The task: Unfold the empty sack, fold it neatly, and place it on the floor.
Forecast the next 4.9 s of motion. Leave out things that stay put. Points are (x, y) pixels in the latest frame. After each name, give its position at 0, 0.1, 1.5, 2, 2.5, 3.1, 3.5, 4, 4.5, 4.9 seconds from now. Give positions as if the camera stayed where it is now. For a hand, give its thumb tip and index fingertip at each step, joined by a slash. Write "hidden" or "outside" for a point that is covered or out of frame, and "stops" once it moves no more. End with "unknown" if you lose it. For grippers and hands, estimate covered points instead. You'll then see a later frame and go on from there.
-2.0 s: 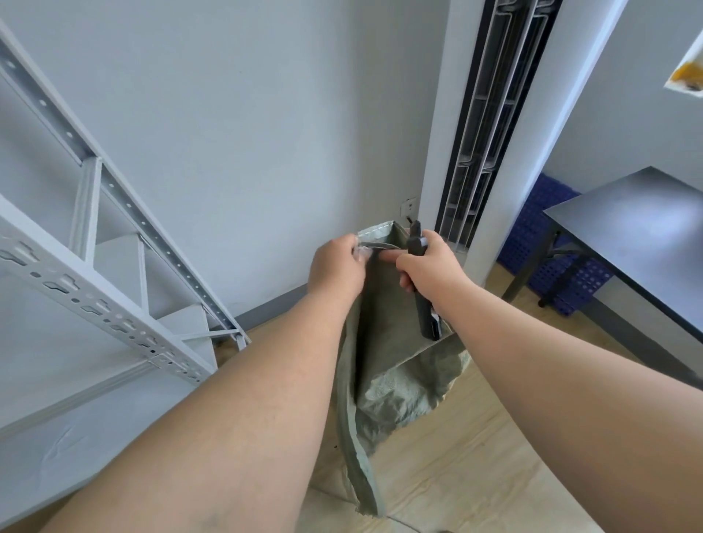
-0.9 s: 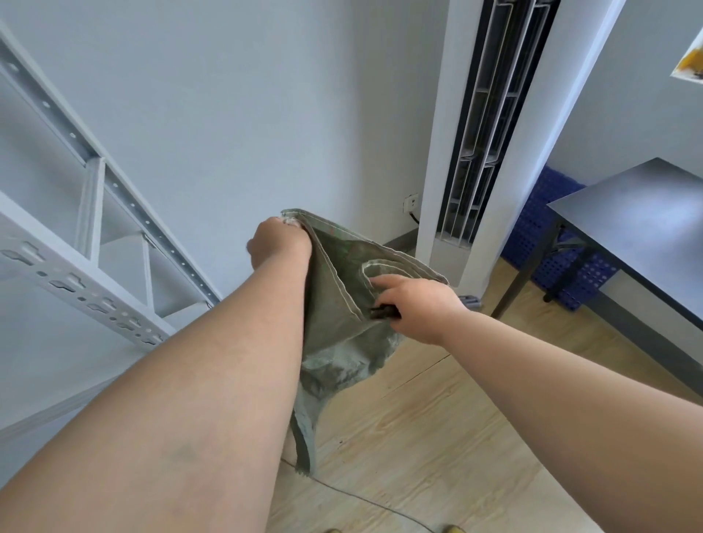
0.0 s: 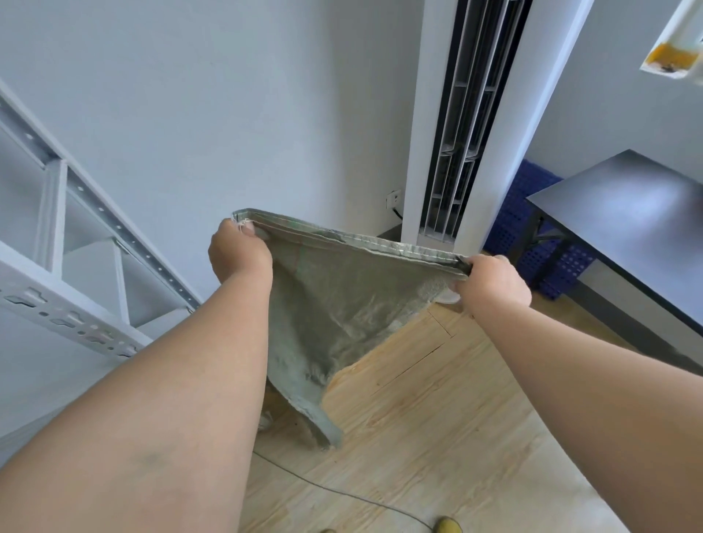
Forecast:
green woven sack: (332, 302) (337, 317) (416, 360) (427, 376) (409, 392) (404, 389) (414, 378) (396, 367) (368, 362) (390, 386)
black utility knife: (468, 266) (463, 249) (460, 269) (475, 319) (448, 353) (423, 355) (449, 341) (463, 364) (450, 371) (430, 413)
left hand: (237, 224)/(238, 237) (279, 233)/(279, 245) (376, 335)/(373, 332) (402, 356)/(401, 355) (411, 371)/(409, 366) (397, 376)/(388, 361) (368, 396)/(364, 387) (356, 358)/(355, 349) (359, 404)/(355, 393) (351, 424)/(347, 417)
right hand: (462, 282)/(466, 272) (453, 252)/(457, 242) (453, 279)/(451, 268) (477, 326)/(470, 320) (454, 367)/(452, 342) (417, 357)/(414, 352) (447, 343)/(444, 336) (460, 353)/(462, 346) (449, 376)/(450, 371) (432, 419)/(426, 412)

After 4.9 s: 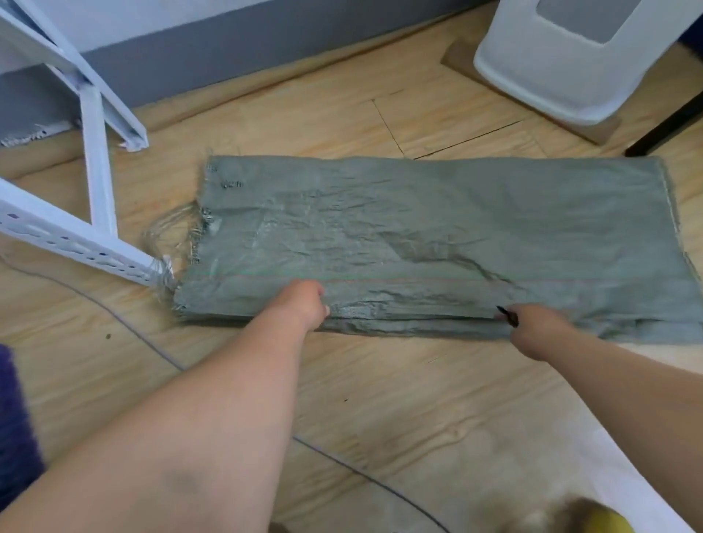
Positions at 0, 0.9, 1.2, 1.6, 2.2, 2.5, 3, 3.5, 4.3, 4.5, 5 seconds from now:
green woven sack: (434, 244) (409, 250) (378, 247) (390, 248) (473, 252) (474, 266) (471, 295) (457, 271) (421, 263) (422, 256) (455, 252)
black utility knife: (513, 319) (477, 352) (381, 347) (380, 352) (437, 350) (468, 359) (450, 380) (419, 366) (414, 367) (385, 365) (391, 368)
left hand: (326, 307)/(320, 291) (298, 326)/(297, 322) (233, 294)/(202, 313) (273, 252)/(259, 232) (372, 336)/(397, 329) (350, 318)/(360, 306) (339, 300)/(356, 271) (299, 240)/(293, 232) (281, 335)/(275, 320) (287, 301)/(274, 280) (377, 273)/(378, 203)
right hand: (519, 331)/(500, 315) (446, 341)/(432, 337) (397, 345)/(360, 322) (392, 348)/(363, 325) (409, 340)/(394, 321) (439, 358)/(406, 336) (433, 376)/(398, 349) (430, 371)/(400, 336) (396, 361)/(364, 329) (392, 364)/(364, 329) (374, 341)/(364, 305)

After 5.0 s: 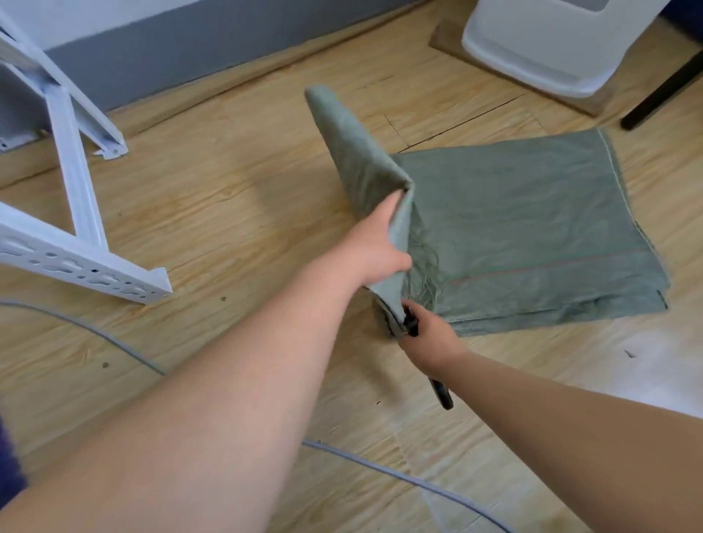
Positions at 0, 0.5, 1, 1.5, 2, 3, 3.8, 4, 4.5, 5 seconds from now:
green woven sack: (489, 231) (518, 226) (510, 229) (500, 214) (469, 225) (547, 252) (447, 284) (433, 286) (480, 281) (482, 306)
black utility knife: (428, 363) (520, 372) (517, 362) (531, 326) (460, 334) (622, 386) (479, 318) (477, 353) (515, 330) (558, 369)
left hand: (409, 261)/(400, 187) (439, 255)/(429, 229) (423, 296)/(408, 293) (426, 291)/(415, 295) (369, 230)/(371, 227) (494, 286)/(445, 299) (368, 293)/(337, 304) (385, 323)/(369, 327) (481, 238)/(432, 171) (506, 356)/(528, 296)
right hand: (408, 335)/(390, 299) (523, 335)/(533, 324) (521, 321)/(526, 322) (535, 293)/(546, 283) (438, 308)/(429, 275) (628, 353)/(629, 328) (483, 330)/(461, 297) (450, 324)/(429, 301) (507, 300)/(508, 280) (556, 337)/(555, 320)

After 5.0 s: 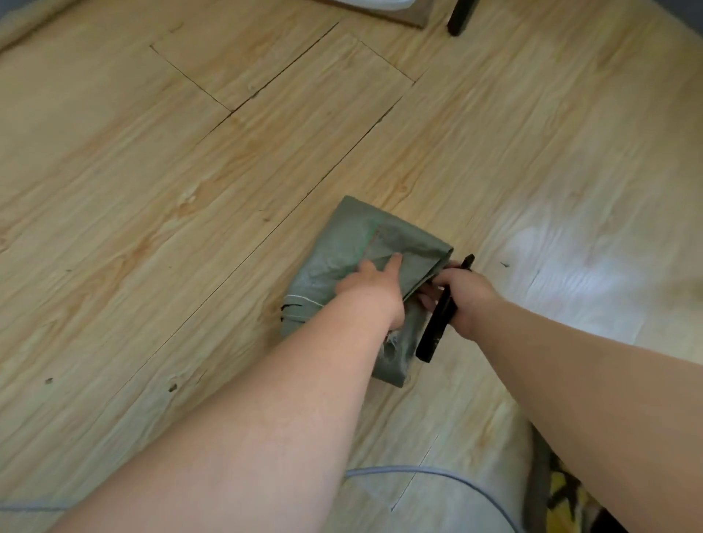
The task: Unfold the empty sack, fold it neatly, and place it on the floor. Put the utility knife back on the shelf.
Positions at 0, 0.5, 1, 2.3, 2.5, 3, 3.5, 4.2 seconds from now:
green woven sack: (357, 275) (388, 285) (390, 290) (318, 283) (246, 296) (74, 375) (0, 366) outside
black utility knife: (443, 311) (432, 303) (414, 266) (437, 295) (392, 309) (210, 388) (205, 363) (123, 335)
left hand: (389, 320)/(397, 248) (364, 316)/(357, 263) (366, 341)/(375, 309) (279, 282)/(270, 259) (215, 329)/(176, 305) (153, 441)/(164, 398) (72, 460)/(95, 402) (143, 353)/(138, 332)
right hand: (433, 280)/(428, 263) (404, 277)/(388, 243) (410, 279)/(398, 239) (403, 295)/(389, 267) (361, 305)/(333, 275) (207, 398)/(183, 387) (164, 373)/(131, 351) (53, 298)/(61, 314)

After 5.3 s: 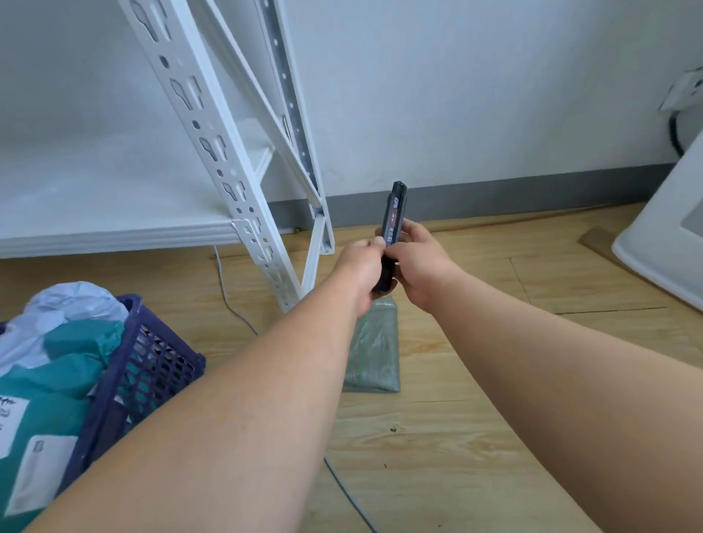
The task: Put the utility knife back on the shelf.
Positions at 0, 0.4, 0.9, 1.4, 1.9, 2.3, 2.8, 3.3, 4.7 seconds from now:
black utility knife: (391, 236) (425, 267) (439, 309) (269, 126) hidden hidden hidden outside outside
left hand: (378, 241)/(395, 244) (420, 266)/(430, 276) (441, 328)/(453, 321) (252, 176)/(307, 132) unknown
right hand: (385, 254)/(386, 223) (423, 288)/(416, 270) (446, 345)/(425, 320) (245, 189)/(263, 169) unknown

